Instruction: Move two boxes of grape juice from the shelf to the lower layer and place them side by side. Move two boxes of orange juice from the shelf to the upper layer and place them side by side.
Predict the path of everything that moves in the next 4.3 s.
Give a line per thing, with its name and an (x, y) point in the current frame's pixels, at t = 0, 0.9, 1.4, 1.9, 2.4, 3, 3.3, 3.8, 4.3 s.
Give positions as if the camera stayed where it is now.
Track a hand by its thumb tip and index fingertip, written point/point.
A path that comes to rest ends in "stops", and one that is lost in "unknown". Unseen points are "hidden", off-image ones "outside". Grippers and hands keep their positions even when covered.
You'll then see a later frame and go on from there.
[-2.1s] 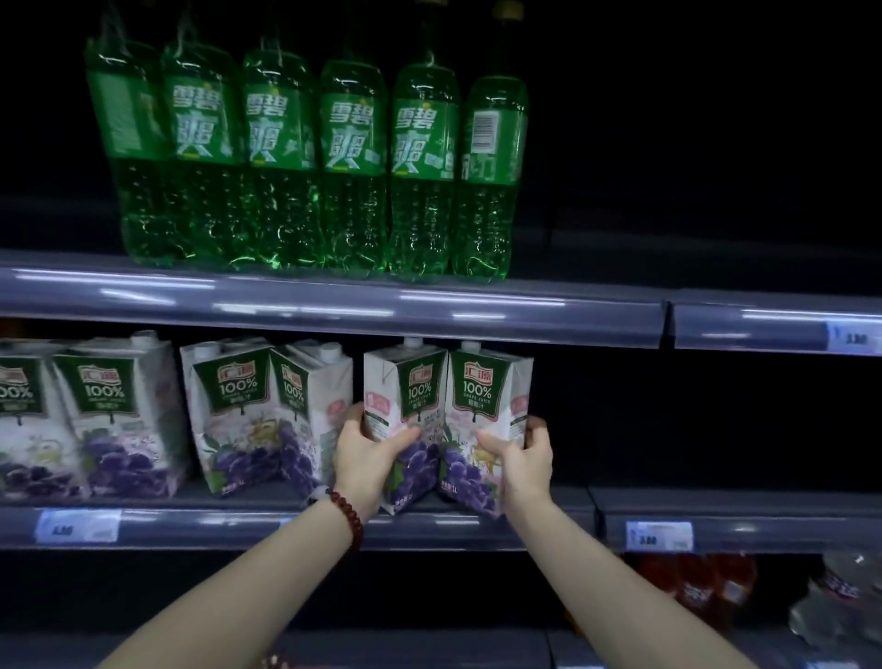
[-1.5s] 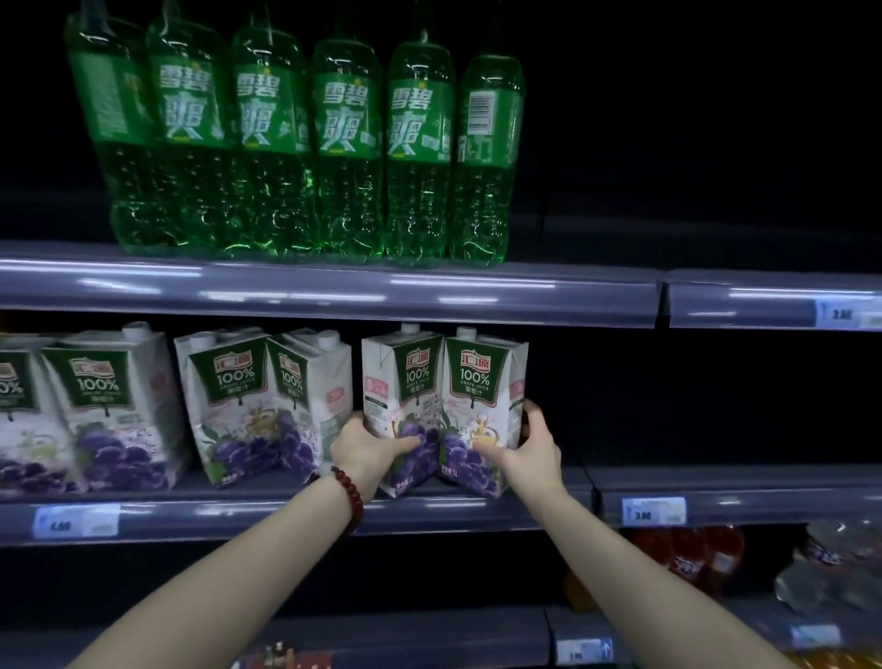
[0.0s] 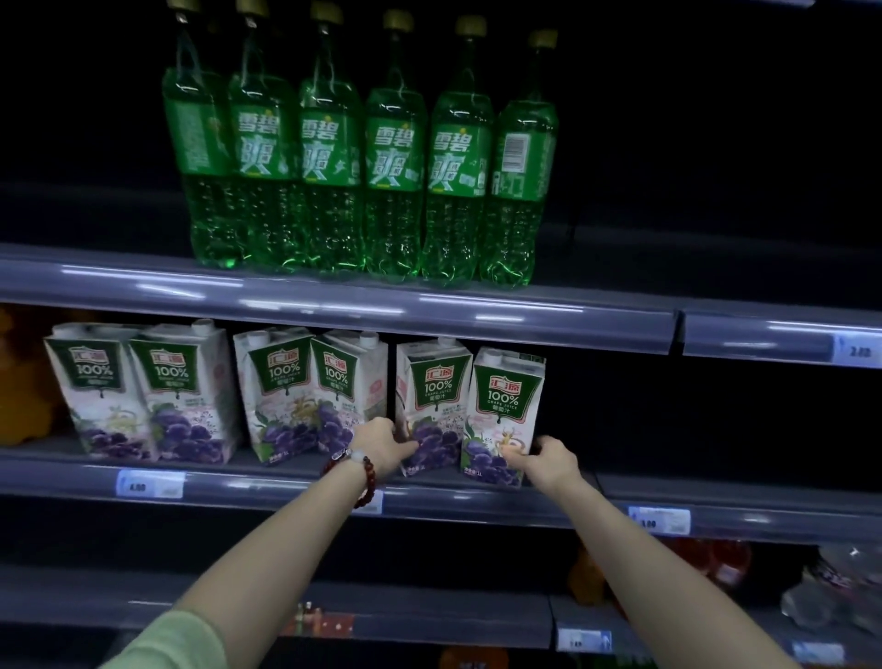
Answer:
grape juice carton: (431, 407) (441, 383) stops
left hand: (416, 442)/(399, 447) (188, 469)/(194, 467) outside outside outside outside outside outside outside
right hand: (501, 450)/(520, 449) (302, 487)/(313, 488) outside outside outside outside outside outside outside

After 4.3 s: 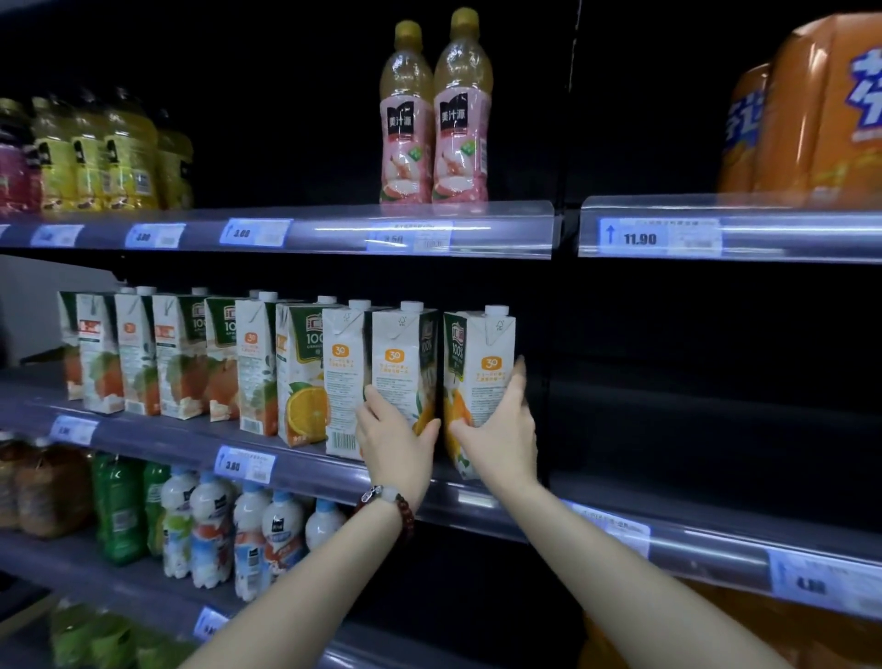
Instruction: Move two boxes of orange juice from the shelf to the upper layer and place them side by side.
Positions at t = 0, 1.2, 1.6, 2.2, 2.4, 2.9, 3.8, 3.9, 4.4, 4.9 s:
orange juice carton: (404, 382) (454, 373) (587, 391) outside outside outside outside outside outside outside
orange juice carton: (480, 390) (542, 386) (690, 403) outside outside outside outside outside outside outside
left hand: (434, 417)/(364, 385) (471, 401)/(424, 364) (600, 431)/(551, 378) outside/(811, 419) outside/(879, 427) outside outside outside outside outside
right hand: (451, 417)/(523, 356) (525, 418)/(567, 377) (668, 436)/(709, 389) outside outside outside outside outside outside outside

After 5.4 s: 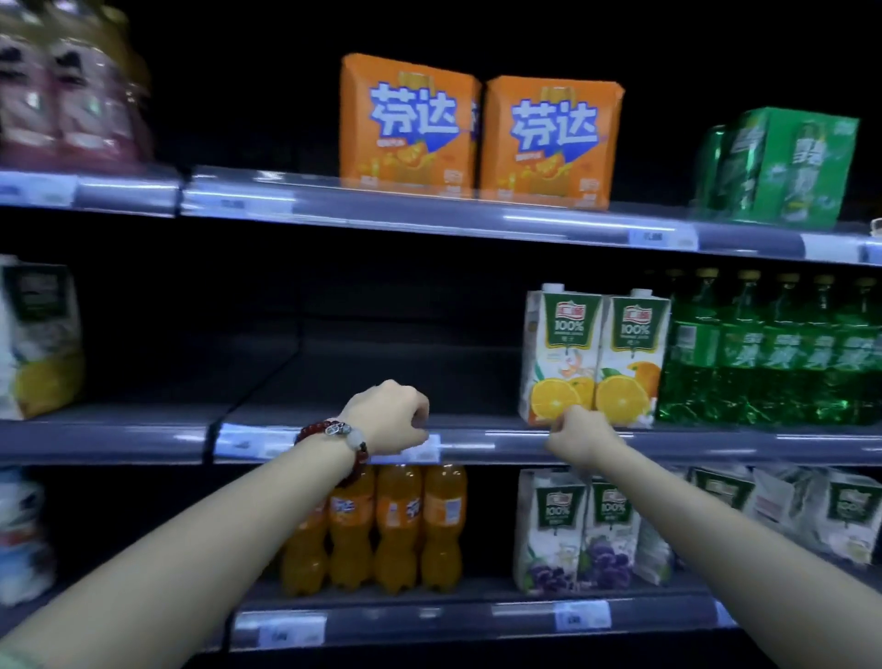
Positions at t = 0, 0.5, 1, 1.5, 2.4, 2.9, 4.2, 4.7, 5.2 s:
orange juice carton: outside outside outside outside outside (2, 327) (385, 341) (405, 344) (405, 352)
orange juice carton: (37, 339) (37, 339) (37, 339) (34, 343) (65, 334) (117, 330) (464, 343) (479, 348) (474, 354)
left hand: (422, 426)/(422, 423) (98, 474)/(101, 471) outside outside outside (18, 350)/(20, 316) (394, 352)/(375, 323) (413, 353)/(398, 326) (404, 364)/(401, 336)
right hand: (544, 441)/(556, 450) (251, 449)/(274, 456) (57, 378)/(79, 386) (38, 367)/(75, 336) (44, 363)/(99, 324) (110, 365)/(164, 325) (452, 368)/(484, 338) (463, 364)/(496, 342) (467, 370)/(479, 355)

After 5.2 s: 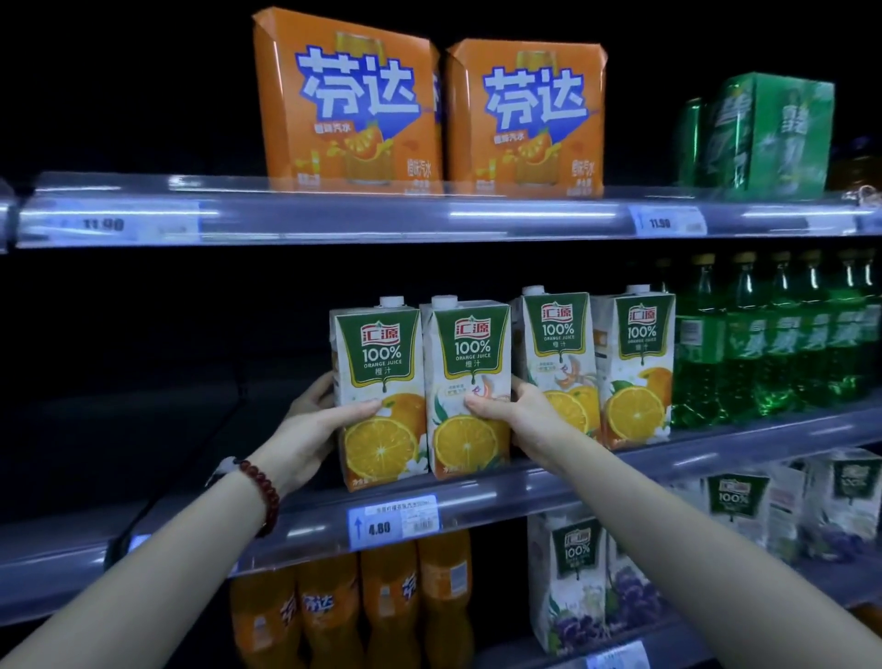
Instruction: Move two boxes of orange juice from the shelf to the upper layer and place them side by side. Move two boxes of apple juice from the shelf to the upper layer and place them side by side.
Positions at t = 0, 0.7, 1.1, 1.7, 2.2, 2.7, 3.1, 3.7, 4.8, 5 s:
left hand: (380, 412)/(370, 374) (375, 411)/(374, 379) (382, 451)/(342, 399) (274, 509)/(275, 496) outside outside outside outside outside outside
right hand: (460, 408)/(467, 383) (461, 400)/(473, 378) (466, 418)/(493, 404) (431, 505)/(439, 502) outside outside outside outside outside outside

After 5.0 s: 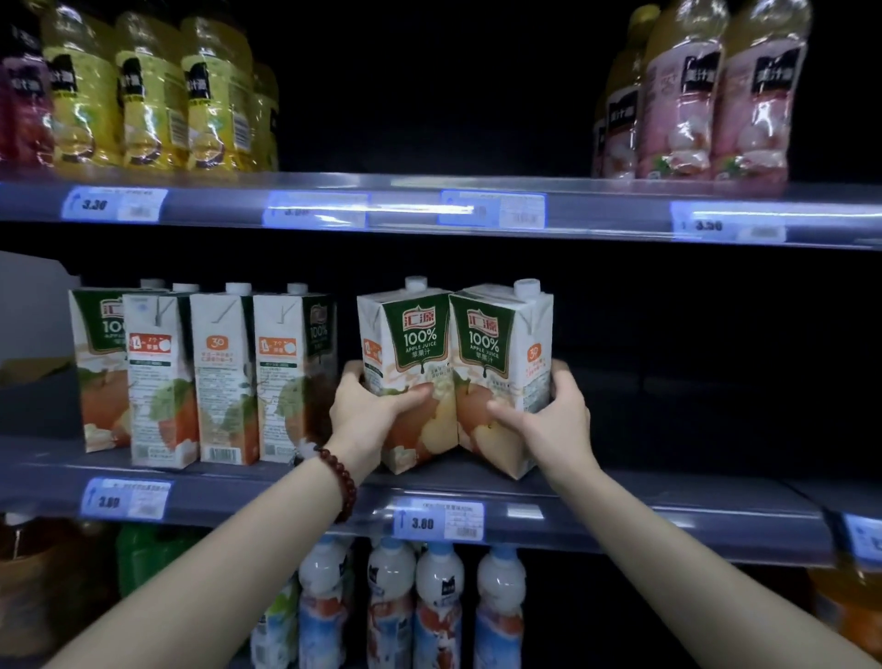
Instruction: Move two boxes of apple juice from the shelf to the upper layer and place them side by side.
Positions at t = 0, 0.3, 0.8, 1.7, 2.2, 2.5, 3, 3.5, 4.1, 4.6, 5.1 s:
apple juice carton: (409, 379) (470, 379) (576, 388) (647, 398) (643, 401) (635, 403) (646, 403) (649, 400) (659, 399) stops
apple juice carton: (502, 381) (575, 376) (694, 387) (764, 398) (746, 405) (756, 407) (752, 406) (766, 408) stops
left hand: (438, 390)/(387, 366) (497, 394)/(446, 365) (594, 407)/(551, 369) (674, 405)/(626, 379) (682, 411)/(617, 381) (667, 416)/(619, 391) (687, 418)/(629, 393) (635, 454)/(623, 415) (449, 484)/(457, 495) (235, 489)/(239, 497) (239, 392)/(207, 375)
right hand: (485, 404)/(523, 368) (564, 406)/(593, 357) (685, 420)/(707, 373) (786, 431)/(763, 372) (773, 437)/(731, 384) (774, 439)/(734, 396) (767, 439)/(741, 408) (772, 464)/(790, 451) (567, 497)/(576, 500) (351, 471)/(362, 463) (252, 391)/(315, 367)

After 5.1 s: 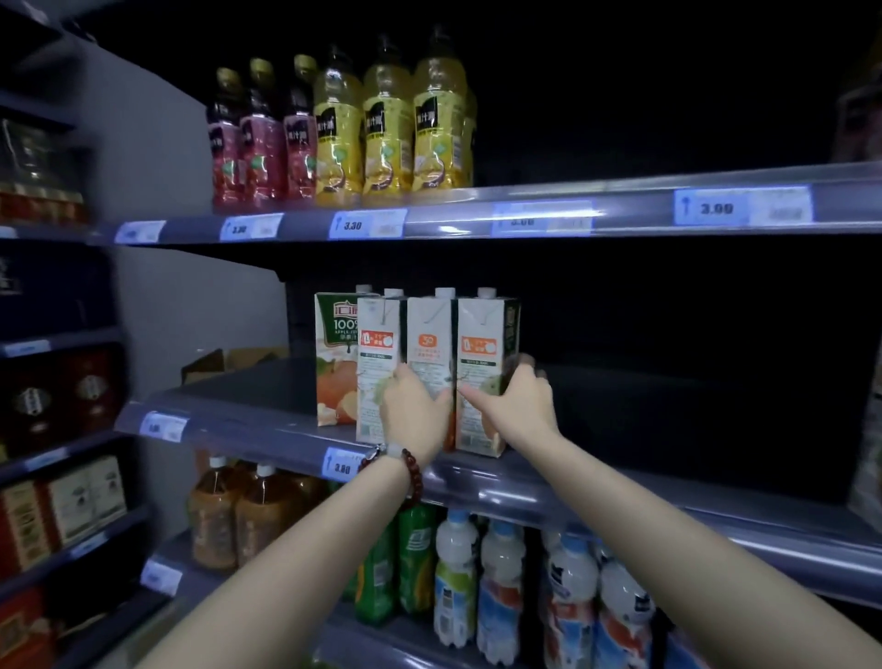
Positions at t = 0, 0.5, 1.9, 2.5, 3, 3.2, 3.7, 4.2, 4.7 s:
apple juice carton: (431, 367) (429, 361) (444, 370) (572, 383) (630, 392) (646, 395) (646, 397) (650, 397) (661, 402)
apple juice carton: (487, 372) (484, 368) (522, 378) (674, 381) (737, 406) (761, 414) (764, 414) (766, 411) (789, 417)
left hand: (447, 385)/(416, 368) (454, 399)/(409, 363) (461, 388)/(422, 365) (575, 409)/(535, 367) (625, 415)/(603, 369) (638, 421)/(621, 377) (639, 421)/(612, 376) (637, 436)/(600, 391) (596, 460)/(587, 436)
right hand: (459, 385)/(505, 367) (453, 383)/(510, 354) (507, 397)/(542, 374) (671, 414)/(706, 367) (747, 437)/(759, 390) (770, 442)/(772, 401) (766, 439)/(770, 411) (820, 473)/(820, 446) (774, 496)/(761, 487)

